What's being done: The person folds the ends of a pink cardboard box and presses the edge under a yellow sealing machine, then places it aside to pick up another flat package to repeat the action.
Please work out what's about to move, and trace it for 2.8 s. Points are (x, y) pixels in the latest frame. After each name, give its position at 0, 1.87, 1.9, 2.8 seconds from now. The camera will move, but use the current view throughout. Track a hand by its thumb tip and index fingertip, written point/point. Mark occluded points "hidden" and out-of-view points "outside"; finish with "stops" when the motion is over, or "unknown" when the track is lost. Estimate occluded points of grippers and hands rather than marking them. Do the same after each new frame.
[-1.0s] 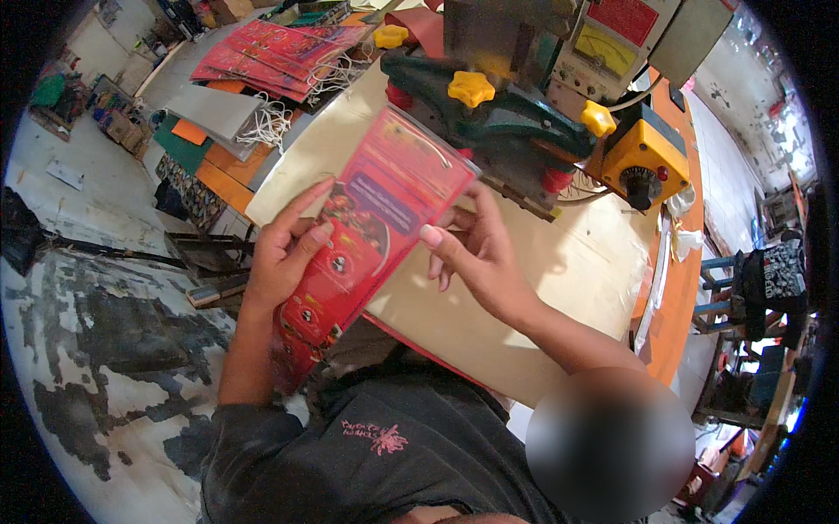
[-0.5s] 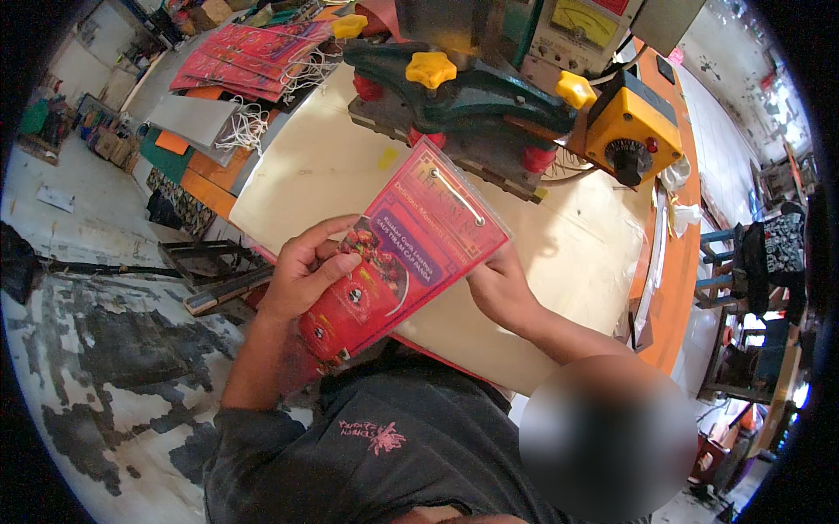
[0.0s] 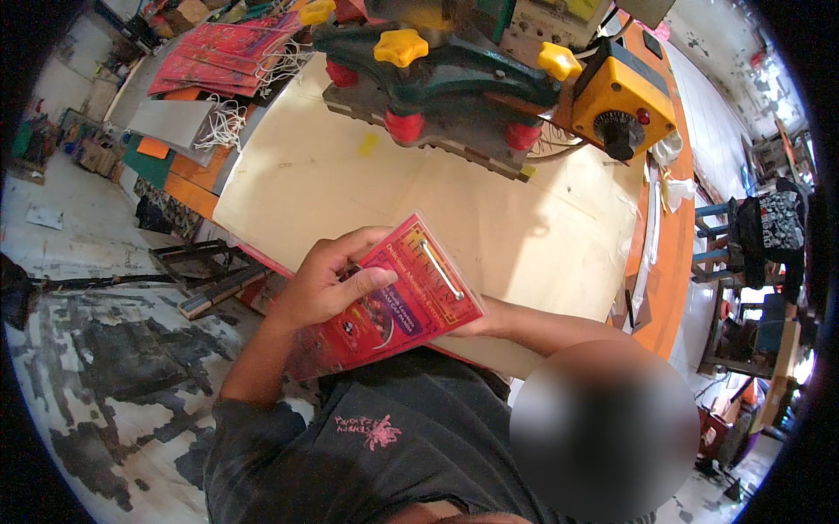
long red printed package in clear plastic: (378, 312) (368, 279) (368, 277) (376, 278)
left hand: (394, 270)/(403, 252) (410, 170)/(408, 152) (410, 169)/(408, 151) (417, 170)/(408, 164)
right hand: (403, 325)/(377, 272) (450, 227)/(444, 198) stops

